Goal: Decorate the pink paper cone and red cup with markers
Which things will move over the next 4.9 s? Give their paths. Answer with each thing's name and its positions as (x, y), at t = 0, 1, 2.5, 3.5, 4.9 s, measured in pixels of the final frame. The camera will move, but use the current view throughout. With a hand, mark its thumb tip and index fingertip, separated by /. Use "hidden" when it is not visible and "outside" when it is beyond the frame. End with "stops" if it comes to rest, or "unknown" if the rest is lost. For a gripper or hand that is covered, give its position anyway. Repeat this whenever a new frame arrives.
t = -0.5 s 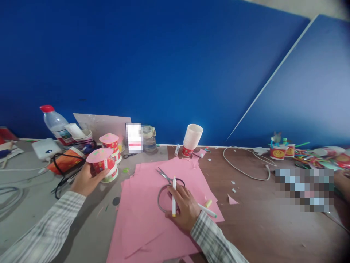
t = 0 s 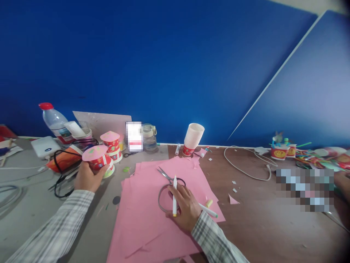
white marker with yellow end: (174, 197) (174, 195) (170, 207) (171, 205) (167, 208)
left hand: (105, 165)/(92, 159) (105, 187)/(88, 168) unknown
right hand: (165, 215)/(166, 187) (164, 215)/(167, 187) (161, 229)/(161, 198) (163, 230)/(162, 195) (158, 233)/(157, 199)

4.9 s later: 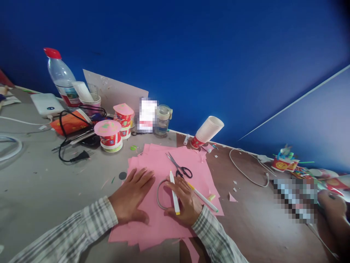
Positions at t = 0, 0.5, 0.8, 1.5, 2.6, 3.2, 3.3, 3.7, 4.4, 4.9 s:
white marker with yellow end: (174, 193) (174, 193) (177, 191) (178, 190) (178, 191) (179, 192) (179, 192) (179, 191) (197, 181) (218, 199)
black-handled scissors: (179, 168) (179, 168) (179, 168) (179, 168) (179, 168) (179, 168) (179, 168) (179, 168) (191, 165) (196, 167)
white marker with green end: (203, 199) (203, 199) (203, 199) (203, 199) (203, 199) (203, 199) (203, 199) (203, 199) (212, 188) (225, 197)
right hand: (163, 213)/(165, 183) (162, 212)/(165, 182) (165, 212)/(169, 180) (167, 211)/(169, 180) (167, 208)/(167, 182) (167, 208)/(168, 181) (167, 208)/(168, 181) (168, 208)/(170, 180) (185, 194)/(188, 172) (222, 197)/(201, 185)

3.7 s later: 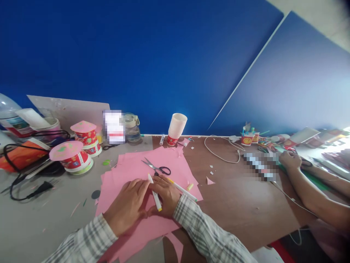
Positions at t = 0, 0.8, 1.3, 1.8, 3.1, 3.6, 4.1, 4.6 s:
white marker with yellow end: (155, 193) (172, 178) (185, 189) (178, 202) stops
black-handled scissors: (157, 169) (165, 164) stops
white marker with green end: (183, 191) (190, 180) (195, 183) stops
right hand: (145, 213)/(144, 185) (162, 194)/(163, 172) (185, 186)/(171, 181) (170, 206)/(166, 192) stops

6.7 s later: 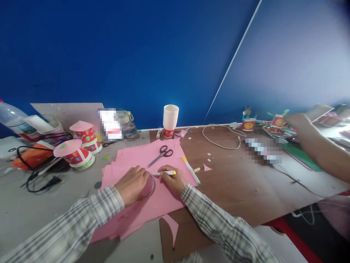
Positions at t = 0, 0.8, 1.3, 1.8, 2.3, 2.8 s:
white marker with yellow end: (165, 173) (167, 199) (162, 216) (145, 233) (137, 237) (143, 228)
right hand: (162, 174)/(158, 173) (161, 198)/(159, 195) (156, 216)/(154, 212) (139, 238)/(134, 227) (131, 230)/(125, 219) (138, 229)/(136, 220)

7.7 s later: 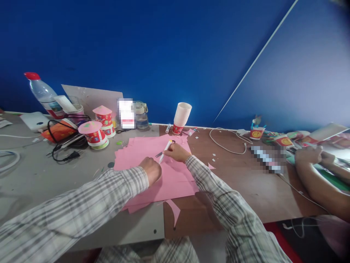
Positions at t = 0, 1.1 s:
thin tape ring: (155, 172) (130, 145)
left hand: (152, 180)/(155, 175) (131, 152)/(131, 142)

